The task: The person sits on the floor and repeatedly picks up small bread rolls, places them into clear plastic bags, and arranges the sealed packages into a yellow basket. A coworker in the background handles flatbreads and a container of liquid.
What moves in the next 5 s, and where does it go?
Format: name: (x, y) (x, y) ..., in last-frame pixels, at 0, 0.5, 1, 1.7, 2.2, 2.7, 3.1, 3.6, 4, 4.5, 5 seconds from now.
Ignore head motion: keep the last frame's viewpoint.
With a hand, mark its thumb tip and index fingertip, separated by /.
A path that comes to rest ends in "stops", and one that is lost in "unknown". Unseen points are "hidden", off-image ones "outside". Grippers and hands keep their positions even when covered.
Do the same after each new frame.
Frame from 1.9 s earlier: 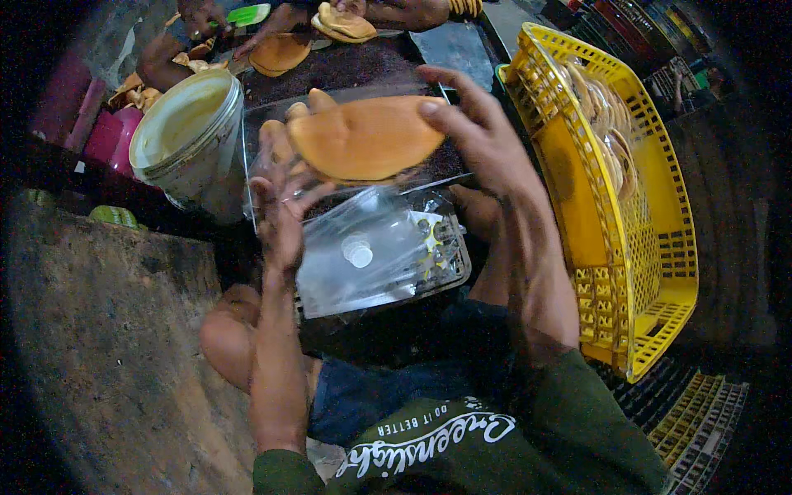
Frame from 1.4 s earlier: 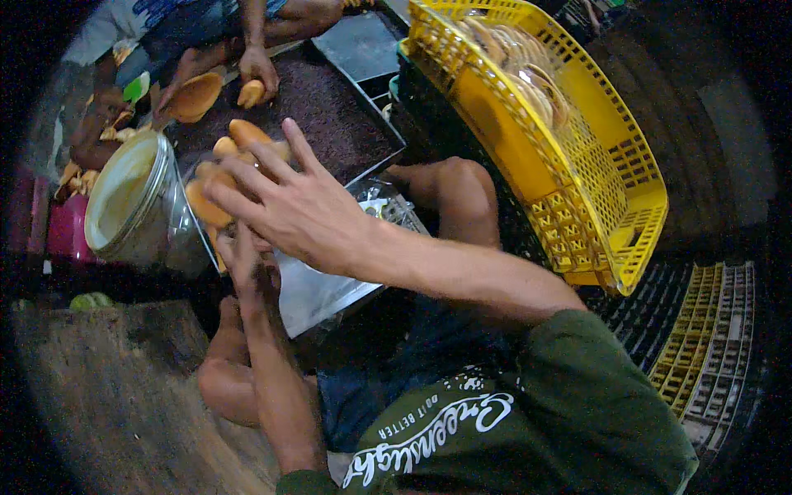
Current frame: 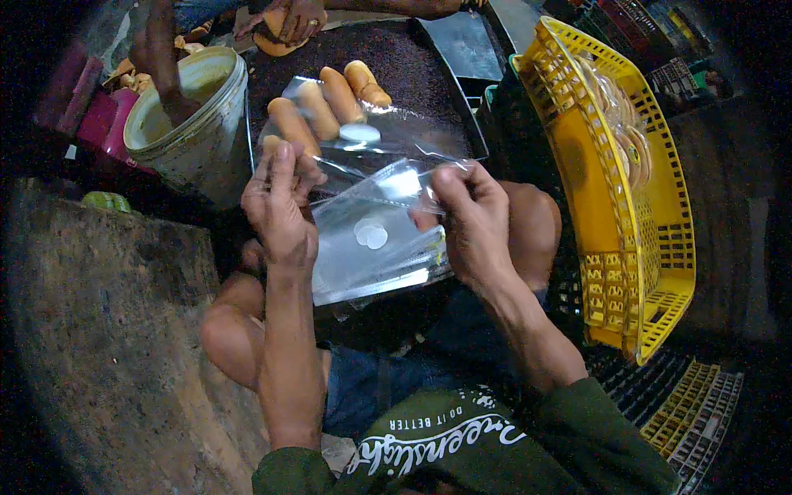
folded filled bread roll: (366, 83) (381, 87) (382, 126) hidden hidden hidden hidden hidden hidden hidden hidden
folded filled bread roll: hidden hidden hidden (367, 89) (367, 89) (367, 89) (367, 89) (436, 110) (395, 129) (321, 138) (688, 146)
clear plastic bag: (365, 139) (243, 137) (357, 131) hidden hidden hidden hidden hidden hidden hidden hidden
clear plastic bag: hidden hidden hidden hidden hidden (363, 123) (332, 141) (256, 150) (373, 127) (314, 154) (686, 146)
left hand: (268, 146)/(294, 147) (196, 160)/(223, 153) (268, 143)/(299, 119) (384, 195)/(372, 190) (382, 224)/(372, 248) (314, 161)/(351, 186) (253, 145)/(268, 154) (188, 173)/(211, 163) (272, 151)/(294, 128) (318, 155)/(321, 139) (389, 237)/(360, 242)
right hand: (440, 163)/(427, 174) (403, 87)/(407, 84) (437, 100)/(429, 88) (575, 52)/(585, 17) (663, 123)/(651, 113) (415, 116)/(414, 110) (427, 110)/(416, 137) (491, 100)/(482, 89) (472, 108)/(462, 94) (371, 185)/(370, 101) (687, 147)/(697, 134)

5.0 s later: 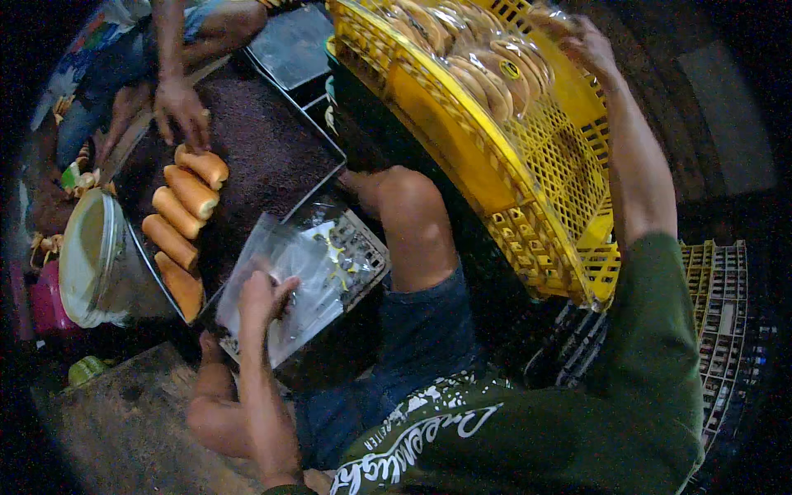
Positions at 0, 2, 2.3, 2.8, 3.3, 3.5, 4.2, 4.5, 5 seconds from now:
folded filled bread roll: (203, 166) (221, 222) (162, 266) (402, 217) (441, 265) (430, 274) (375, 256) (569, 129) (493, 66)
clear plastic bag: hidden (177, 244) (157, 284) (414, 269) (435, 273) (432, 281) (392, 300) (584, 150) (482, 77)
left hand: (288, 284)/(270, 300) (118, 323)/(134, 281) (149, 297)/(163, 262) (241, 244)/(240, 249) (265, 250)/(267, 254) (422, 236)/(404, 215) (449, 206)/(428, 233) (278, 196)/(266, 234) (277, 273)/(264, 280)
right hand: (552, 24)/(559, 5) (210, 199)/(211, 177) (198, 301)/(185, 285) (423, 209)/(449, 87) (400, 308)/(399, 292) (376, 321)/(369, 308) (449, 316)/(459, 279) (583, 186)/(596, 144) (481, 115)/(477, 86)

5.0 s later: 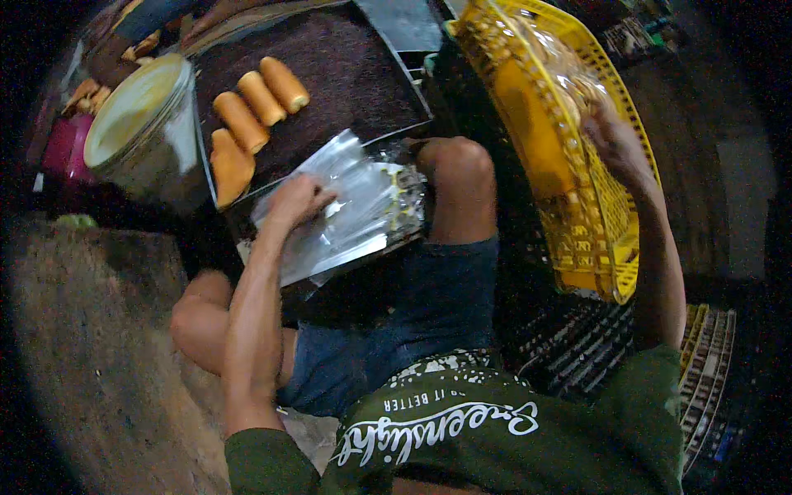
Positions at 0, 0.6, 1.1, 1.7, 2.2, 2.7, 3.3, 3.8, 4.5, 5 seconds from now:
folded filled bread roll: (283, 84) (283, 84) (283, 84) (283, 84) (366, 89) (251, 134) (626, 118) hidden hidden hidden
clear plastic bag: (332, 186) (353, 133) (348, 112) (181, 145) (294, 108) (256, 139) (621, 117) hidden hidden hidden
clear plastic bag: hidden hidden hidden hidden hidden hidden hidden (320, 169) (310, 112) (194, 143)
left hand: (336, 197)/(318, 201) (333, 146)/(312, 171) (282, 114)/(300, 109) (109, 177)/(140, 163) (163, 156)/(188, 137) (216, 151)/(227, 142) (324, 194)/(296, 203) (323, 175)/(322, 201) (245, 122)/(276, 122) (132, 166)/(146, 175)
right hand: (578, 125)/(578, 105) (398, 114)/(394, 123) (428, 146)/(387, 143) (292, 117)/(308, 82) (430, 59)/(416, 43) (276, 158)/(285, 88) (631, 158)/(636, 132) (376, 109)/(370, 26) (390, 122)/(382, 127) (281, 126)/(296, 110)

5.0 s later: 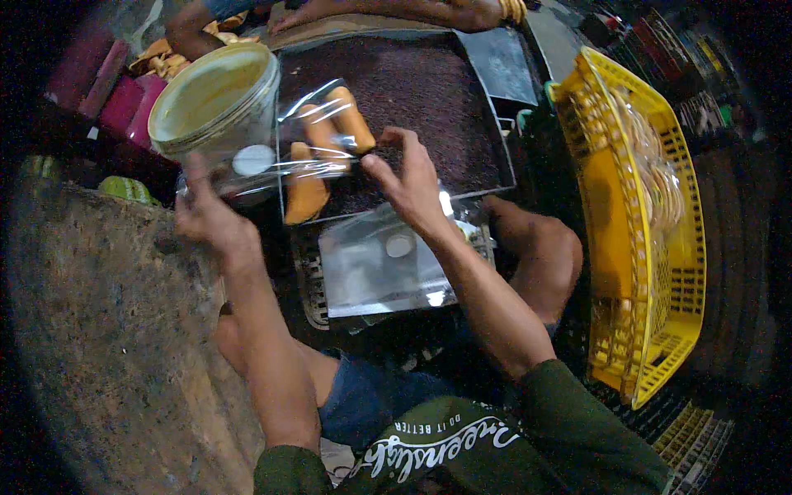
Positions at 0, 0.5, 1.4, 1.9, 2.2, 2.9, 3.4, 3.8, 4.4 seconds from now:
folded filled bread roll: (350, 119) (512, 151) (486, 169) (694, 235) hidden hidden hidden hidden hidden
folded filled bread roll: (322, 136) (322, 136) (322, 136) (322, 136) (322, 136) (322, 136) (535, 176) (514, 173) (480, 197)
clear plastic bag: (275, 148) (330, 144) (472, 157) (687, 227) hidden hidden hidden hidden hidden
clear plastic bag: hidden hidden hidden hidden (395, 203) (211, 168) (310, 120) (346, 162) (359, 175)
left hand: (201, 155)/(214, 165) (213, 149)/(237, 135) (382, 169)/(392, 165) (419, 240)/(396, 258) (356, 168)/(399, 188) (145, 193)/(167, 181) (187, 157)/(232, 133) (247, 148)/(268, 184) (214, 170)/(272, 138)
right hand: (372, 156)/(389, 142) (552, 152)/(532, 124) (478, 208)/(517, 140) (667, 254)/(681, 217) (447, 284)/(497, 219) (327, 163)/(355, 118) (585, 155)/(563, 118) (577, 147)/(546, 115) (549, 161)/(521, 130)

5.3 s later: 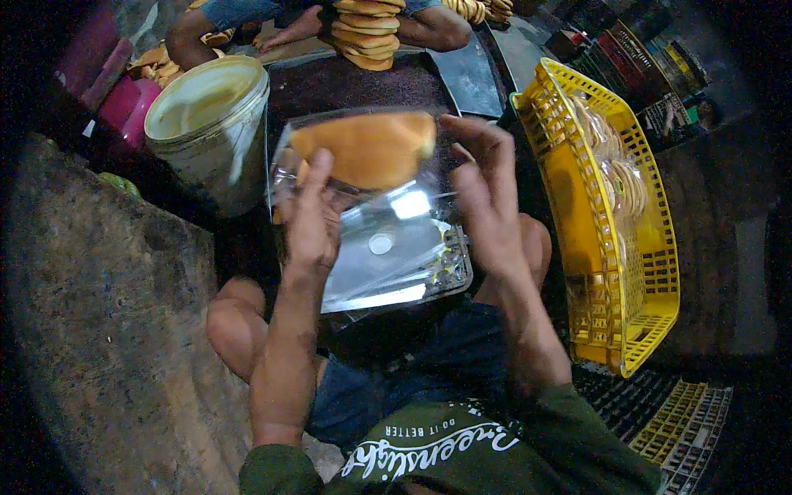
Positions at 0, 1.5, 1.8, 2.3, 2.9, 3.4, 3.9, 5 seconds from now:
folded filled bread roll: (290, 187) (290, 187) (290, 187) (290, 187) (347, 147) (411, 145) (302, 154) (317, 157)
clear plastic bag: hidden (340, 176) (401, 148) (274, 162) (233, 159) (390, 147) (304, 162) (317, 153)
left hand: (310, 155)/(313, 141) (324, 159)/(360, 179) (348, 155)/(379, 177) (200, 148)/(198, 158) (163, 178)/(181, 168) (297, 152)/(311, 126) (303, 163)/(320, 155) (162, 195)/(170, 184)
right hand: (440, 162)/(443, 130) (395, 241)/(438, 179) (445, 184)/(439, 176) (346, 183)/(355, 201) (353, 166)/(365, 142) (465, 140)/(463, 114) (393, 166)/(408, 137) (315, 138)/(286, 130)

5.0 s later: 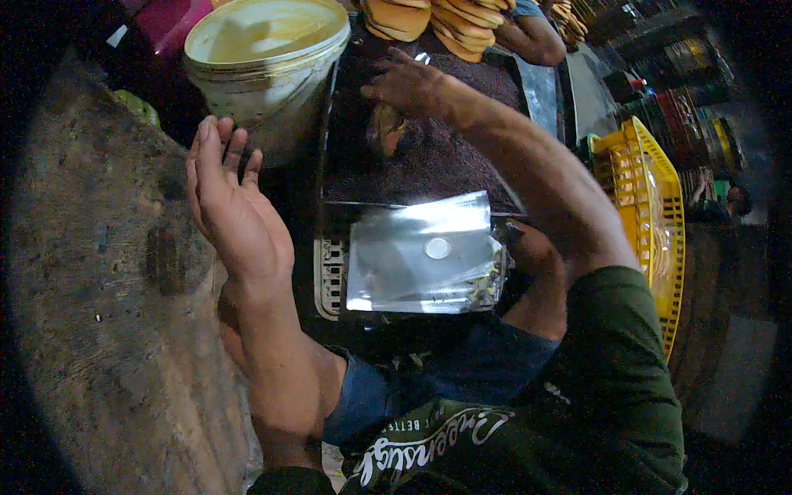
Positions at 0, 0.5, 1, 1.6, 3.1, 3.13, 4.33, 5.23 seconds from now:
folded filled bread roll: (387, 127) (680, 255) hidden hidden (673, 306) (669, 309) hidden hidden
clear plastic bag: (390, 124) (679, 253) hidden hidden (670, 305) (666, 307) hidden hidden
left hand: (208, 128)/(219, 114) (443, 235)/(426, 201) (442, 267)/(432, 227) (204, 108)/(216, 95) (245, 139)/(227, 136) (248, 137)/(230, 134) (390, 258)/(335, 231) (415, 265)/(423, 263)
right hand: (392, 107)/(362, 87) (693, 286)/(708, 268) (663, 223)/(665, 208) (350, 156)/(339, 124) (662, 312)/(667, 306) (661, 313)/(667, 308) (499, 238)/(512, 225) (416, 243)/(432, 222)

